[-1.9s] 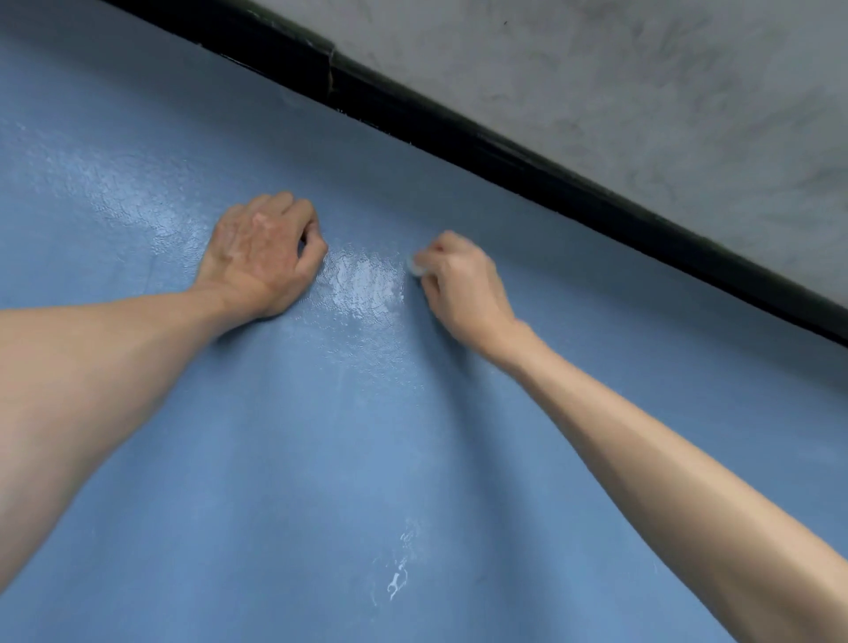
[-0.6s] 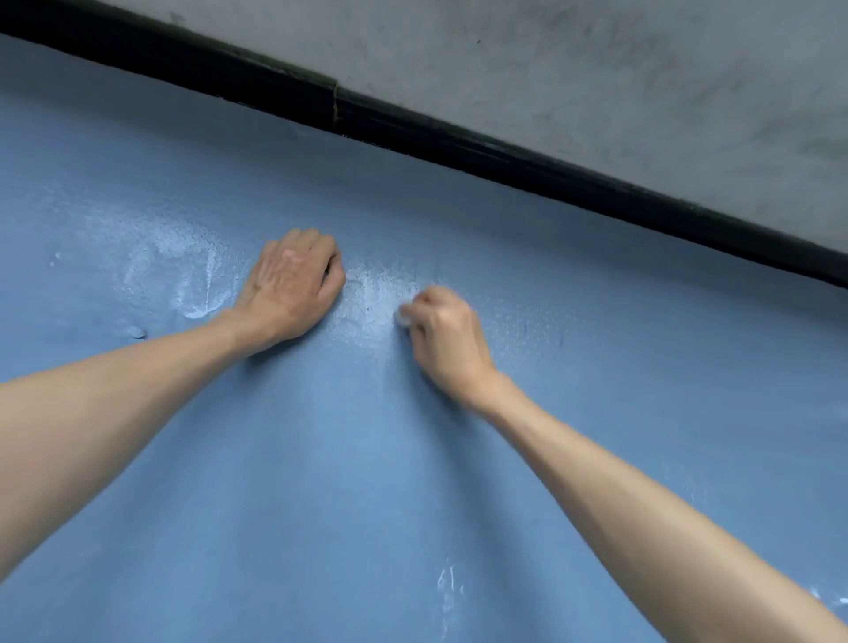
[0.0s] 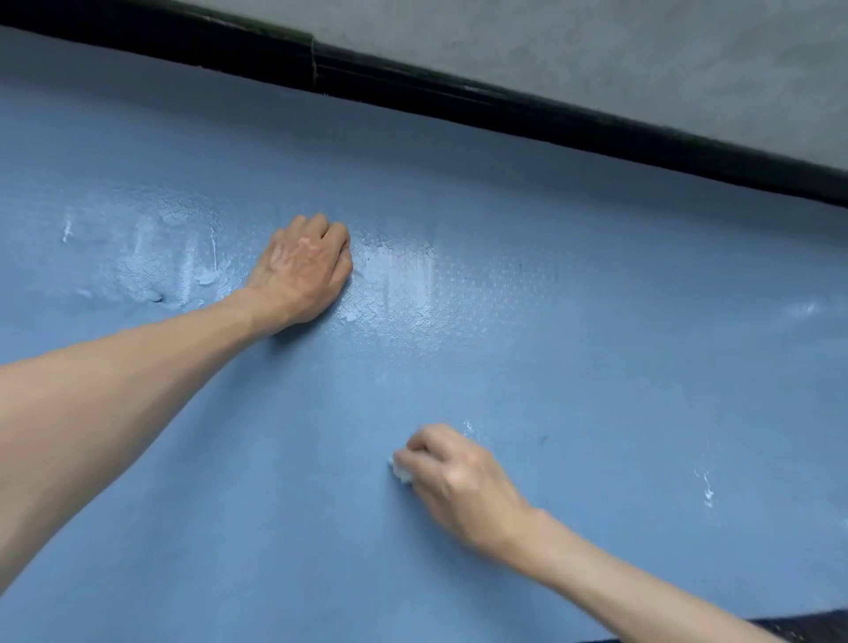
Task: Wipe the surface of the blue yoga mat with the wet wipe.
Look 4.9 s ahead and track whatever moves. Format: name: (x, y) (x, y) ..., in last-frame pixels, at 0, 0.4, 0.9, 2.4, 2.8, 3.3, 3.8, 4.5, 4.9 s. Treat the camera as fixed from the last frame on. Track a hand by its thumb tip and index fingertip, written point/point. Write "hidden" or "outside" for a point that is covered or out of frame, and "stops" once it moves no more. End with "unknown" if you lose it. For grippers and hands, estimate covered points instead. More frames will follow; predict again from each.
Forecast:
crumpled white wet wipe: (400, 469) (393, 358) (413, 384) (431, 421) (445, 494) outside (432, 476) (445, 361) (429, 352)
left hand: (343, 243)/(334, 245) (364, 286)/(343, 272) (369, 387)/(364, 341) (379, 424)/(374, 388) (381, 423)/(375, 390) (378, 423)/(372, 390) (378, 422)/(375, 389) (381, 413)/(374, 385) (395, 293)/(384, 294)
right hand: (408, 458)/(405, 469) (403, 354)/(404, 359) (425, 384)/(419, 388) (443, 420)/(444, 428) (454, 496)/(451, 495) outside (438, 469)/(446, 477) (450, 361)/(450, 361) (434, 346)/(429, 345)

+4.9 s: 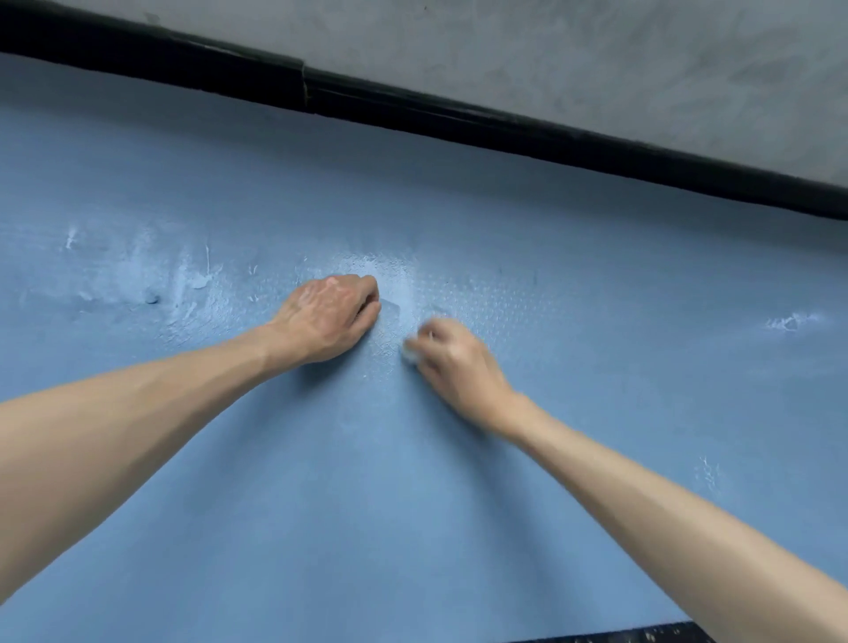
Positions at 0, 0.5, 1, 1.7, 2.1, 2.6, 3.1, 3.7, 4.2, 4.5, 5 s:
crumpled white wet wipe: (409, 353) (425, 456) (422, 176) (432, 166) (435, 187) (448, 264) (452, 213) (452, 178) (462, 173) (459, 169) (463, 179)
left hand: (377, 296)/(367, 298) (382, 207)/(374, 212) (378, 203)/(371, 214) (381, 205)/(373, 217) stops
right hand: (414, 347)/(411, 346) (429, 441)/(427, 446) (439, 184)/(435, 195) (442, 169)/(435, 178) (455, 190)/(445, 197) (456, 253)/(453, 260) (466, 210)/(460, 212) (474, 185)/(460, 171) (468, 184)/(469, 176) (461, 172)/(472, 173) (480, 174)/(467, 170)

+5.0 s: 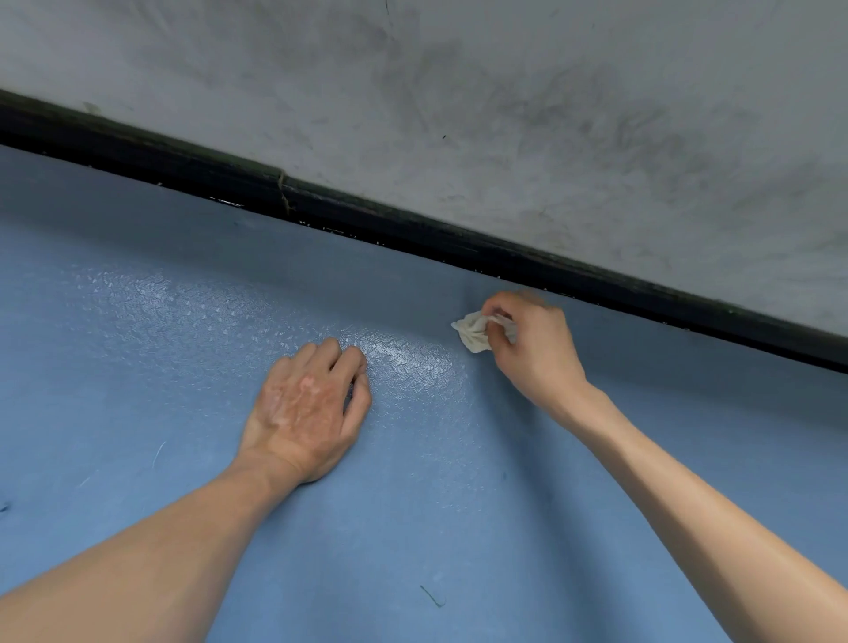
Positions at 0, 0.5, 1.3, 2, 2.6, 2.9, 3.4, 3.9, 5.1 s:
crumpled white wet wipe: (477, 330) (465, 328) (459, 365) (446, 391) (419, 583) (417, 616) outside (485, 634) outside
left hand: (359, 373)/(351, 379) (358, 372)/(350, 378) (360, 374)/(350, 379) (358, 373)/(349, 377) (359, 368)/(348, 370) (351, 375)/(343, 376) (342, 576)/(347, 558) (424, 625)/(426, 572) outside
right hand: (501, 328)/(484, 320) (474, 339)/(461, 326) (470, 359)/(469, 365) (456, 382)/(462, 394) (428, 578)/(425, 601) outside outside (479, 621)/(487, 621) outside

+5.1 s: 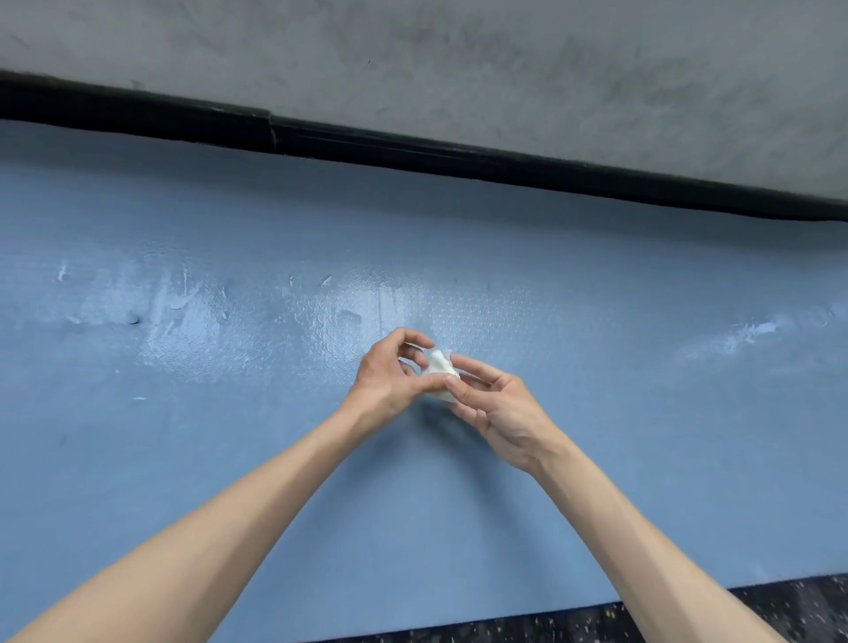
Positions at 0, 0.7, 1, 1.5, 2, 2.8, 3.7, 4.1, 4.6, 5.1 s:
crumpled white wet wipe: (441, 370) (438, 366) (436, 361) (448, 361) (411, 450) (402, 590) (465, 371) (478, 585) (480, 577) (462, 400)
left hand: (461, 380)/(434, 350) (347, 349)/(349, 340) (337, 362)/(337, 358) stops
right hand: (445, 382)/(443, 358) (446, 361)/(440, 359) (460, 358)/(447, 350) (433, 359)/(440, 361) (439, 455)/(428, 453) (416, 605)/(397, 602) (465, 368)/(469, 367) (491, 584)/(478, 576) (487, 569)/(487, 566) (468, 397)/(480, 405)

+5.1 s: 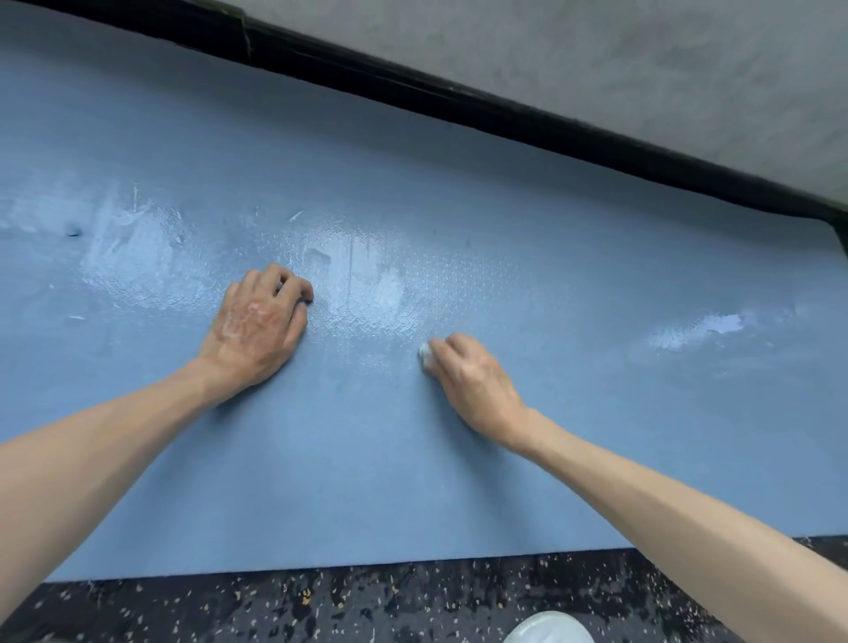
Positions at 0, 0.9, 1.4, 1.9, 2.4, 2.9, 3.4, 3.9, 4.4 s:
crumpled white wet wipe: (427, 355) (426, 450) (430, 448) (440, 232) (433, 148) (433, 180) (445, 200) (449, 184) (455, 173)
left hand: (301, 302)/(301, 299) (329, 299)/(337, 293) (394, 219)/(400, 211) (402, 205)/(401, 201) stops
right hand: (434, 352)/(444, 362) (437, 450)/(424, 443) (447, 445)/(421, 430) (450, 237)/(445, 226) (443, 148)/(441, 147) (442, 177)/(437, 184) (453, 197)/(449, 198) (467, 185)/(452, 182) (464, 167)/(460, 174)

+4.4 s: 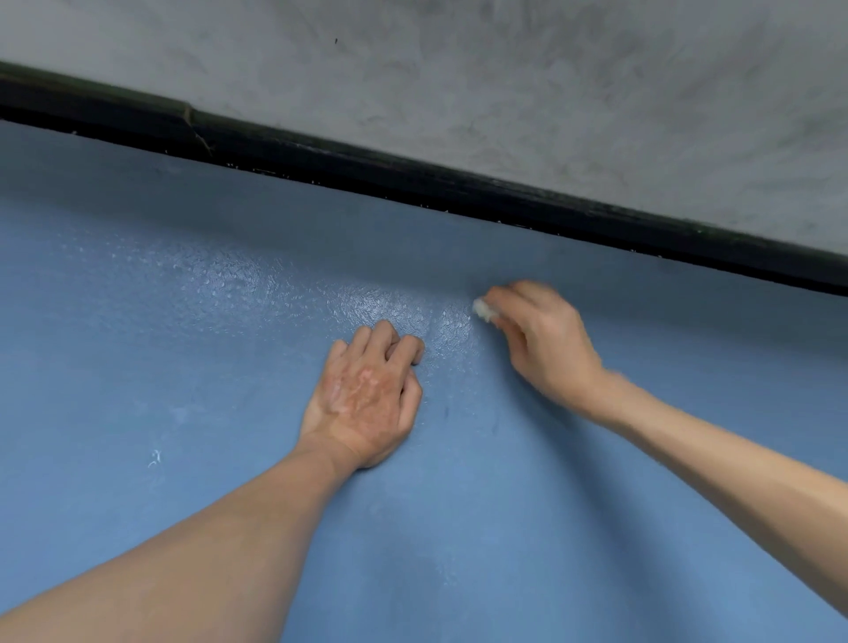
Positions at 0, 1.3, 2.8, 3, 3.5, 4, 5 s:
crumpled white wet wipe: (485, 310) (481, 351) outside outside outside (477, 640) outside
left hand: (406, 369)/(408, 361) (406, 372)/(406, 361) (363, 612)/(377, 557) (363, 617)/(378, 558) (363, 619)/(376, 559) (361, 617)/(373, 560) (361, 603)/(378, 561)
right hand: (499, 304)/(494, 312) (495, 343)/(494, 353) outside outside outside outside/(496, 633) outside

